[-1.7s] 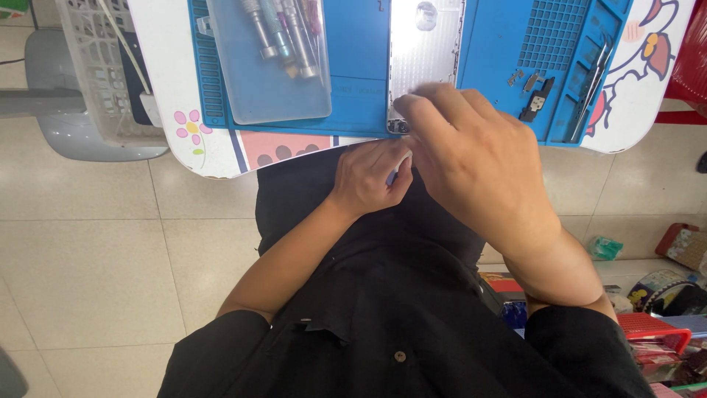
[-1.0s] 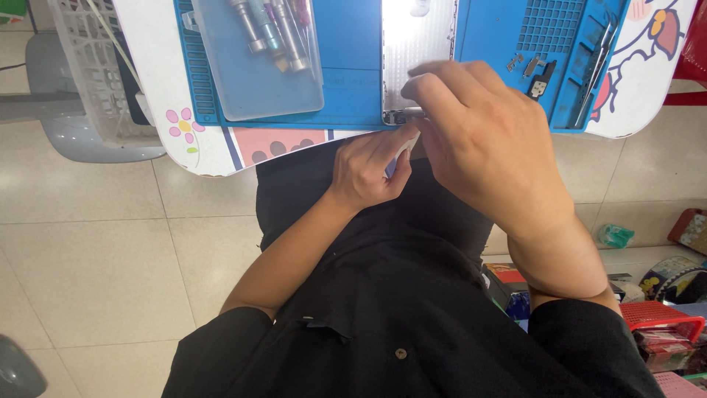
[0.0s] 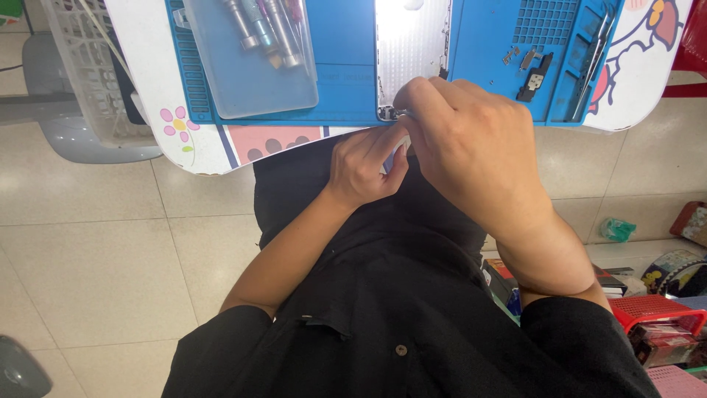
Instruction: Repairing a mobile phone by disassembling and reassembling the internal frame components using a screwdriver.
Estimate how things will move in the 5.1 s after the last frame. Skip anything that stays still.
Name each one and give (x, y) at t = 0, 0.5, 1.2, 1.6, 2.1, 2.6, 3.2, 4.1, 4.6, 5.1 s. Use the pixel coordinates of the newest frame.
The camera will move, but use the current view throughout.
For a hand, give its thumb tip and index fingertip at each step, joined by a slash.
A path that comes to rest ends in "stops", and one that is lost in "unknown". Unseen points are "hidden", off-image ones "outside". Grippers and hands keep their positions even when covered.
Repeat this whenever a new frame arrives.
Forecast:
gold precision screwdriver: (402, 113) (411, 113) (448, 121) (537, 65) (532, 61) (484, 172) (468, 146) (460, 148) (458, 145) (465, 150)
left hand: (402, 143)/(407, 119) (400, 144)/(405, 122) (402, 144)/(408, 111) (421, 159)/(448, 140) (418, 161)/(435, 137) (426, 178)/(435, 156) (427, 171)/(433, 148) (433, 170)/(433, 149) (431, 166)/(429, 158) (426, 158)/(424, 155)
right hand: (407, 112)/(415, 104) (406, 113)/(417, 107) (443, 129)/(451, 113) (549, 84)/(548, 62) (537, 76)/(535, 52) (511, 168)/(495, 169) (497, 135)/(477, 143) (490, 134)/(471, 141) (486, 134)/(468, 137) (500, 143)/(478, 147)

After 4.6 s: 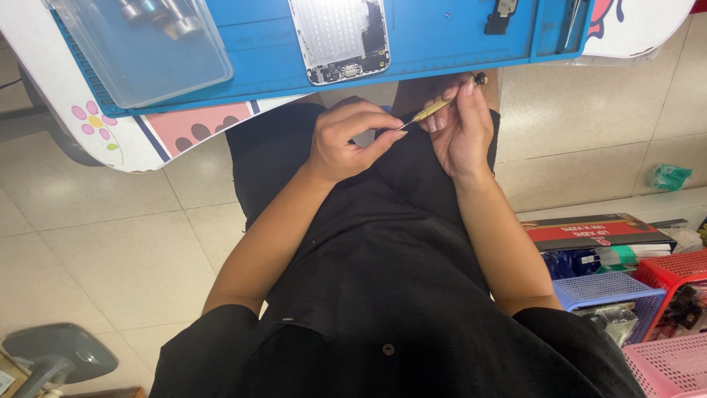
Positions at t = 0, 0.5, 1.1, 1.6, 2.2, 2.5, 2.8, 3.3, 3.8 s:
left hand: (401, 131)/(397, 121) (396, 123)/(390, 118) (397, 125)/(391, 120) (397, 124)/(390, 120) (396, 133)/(386, 104) (393, 127)/(385, 115) (392, 124)/(386, 118) stops
right hand: (474, 84)/(452, 91) (489, 93)/(464, 102) (478, 94)/(456, 103) (478, 93)/(455, 103) (478, 94)/(455, 102) (476, 93)/(452, 101) (474, 92)/(451, 101) stops

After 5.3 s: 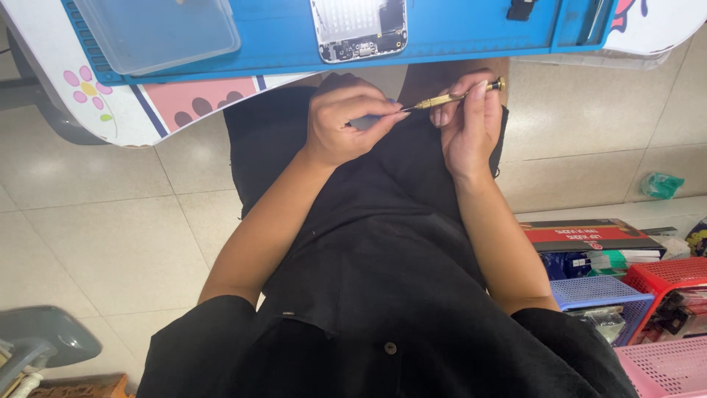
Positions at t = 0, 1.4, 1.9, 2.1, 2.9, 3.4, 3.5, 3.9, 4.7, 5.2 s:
gold precision screwdriver: (452, 97) (469, 302) (456, 317) (457, 326) (458, 302) (454, 286) (454, 284) (461, 264) (502, 237) (500, 219)
left hand: (401, 114)/(396, 109) (362, 296)/(340, 294) (366, 306)/(350, 305) (364, 314)/(345, 312) (377, 314)/(360, 306) (373, 296)/(355, 277) (375, 291)/(358, 280) (381, 272)/(366, 268) (410, 245)/(395, 230) (418, 230)/(402, 217)
right hand: (485, 84)/(461, 91) (479, 325)/(464, 293) (461, 335)/(450, 308) (467, 344)/(455, 317) (469, 313)/(452, 296) (469, 293)/(455, 277) (466, 290)/(451, 276) (474, 271)/(458, 258) (525, 254)/(504, 235) (511, 232)/(493, 219)

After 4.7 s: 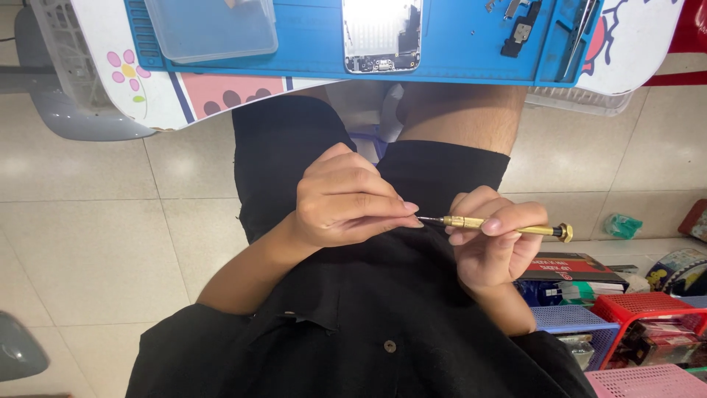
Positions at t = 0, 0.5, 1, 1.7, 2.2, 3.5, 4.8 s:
gold precision screwdriver: (494, 226) (492, 212) (485, 195) (464, 51) (427, 47) (420, 55) (378, 39)
left hand: (419, 228)/(410, 211) (426, 216)/(416, 202) (410, 201)/(393, 153) (366, 110)/(375, 89) (364, 104)/(375, 95) (366, 107)/(369, 104) (362, 109)/(365, 108)
right hand: (512, 238)/(495, 224) (501, 221)/(486, 212) (497, 197)/(481, 195) (437, 51)/(460, 41) (397, 39)/(407, 40) (389, 51)/(400, 49) (350, 56)/(353, 8)

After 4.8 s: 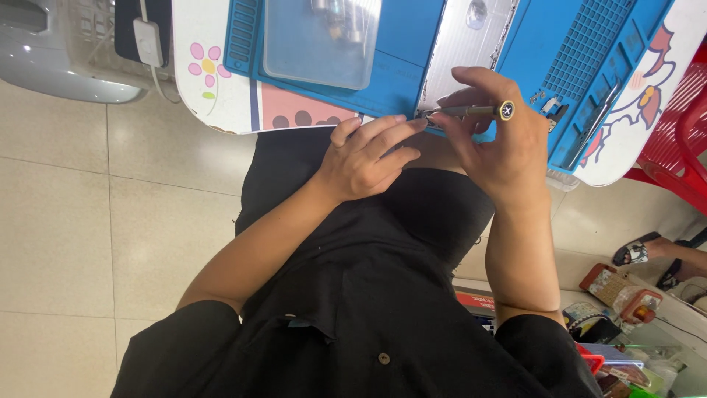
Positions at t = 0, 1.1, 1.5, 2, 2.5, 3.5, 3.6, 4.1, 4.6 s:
gold precision screwdriver: (468, 111) hidden hidden (444, 111) (443, 111) (442, 112) (450, 111) stops
right hand: (432, 113)/(460, 82) (451, 134)/(462, 118) (433, 151)/(437, 106) (430, 130)/(434, 84) (437, 122)/(446, 80) (438, 127)/(443, 103) (449, 116)/(446, 92) (449, 115)/(451, 93) (443, 117)/(445, 94)

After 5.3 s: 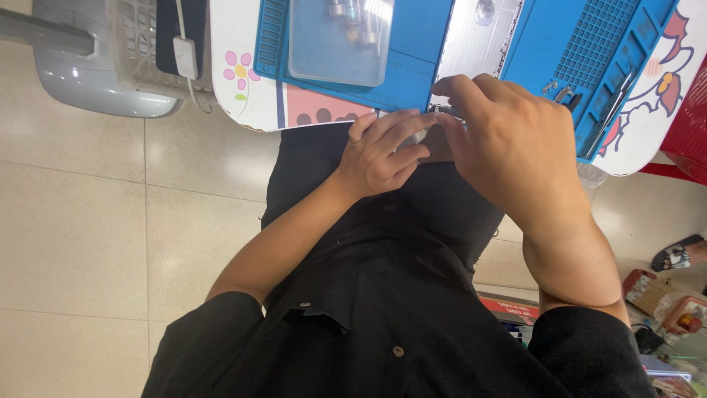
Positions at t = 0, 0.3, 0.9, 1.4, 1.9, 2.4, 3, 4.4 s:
gold precision screwdriver: (451, 111) (512, 116) (484, 172) (540, 222) (593, 175) (579, 122) (555, 120) (489, 116)
left hand: (419, 150)/(417, 153) (415, 154)/(418, 156) (416, 153)/(426, 153) (455, 144)/(462, 120) (454, 138)/(459, 120) (452, 131)/(458, 106) (460, 130)/(462, 114) (440, 125)/(451, 110)
right hand: (442, 116)/(446, 97) (494, 120)/(495, 103) (464, 182)/(479, 167) (554, 235)/(524, 218) (590, 199)/(574, 178) (566, 138)/(548, 133) (528, 131)/(518, 134) (460, 130)/(463, 132)

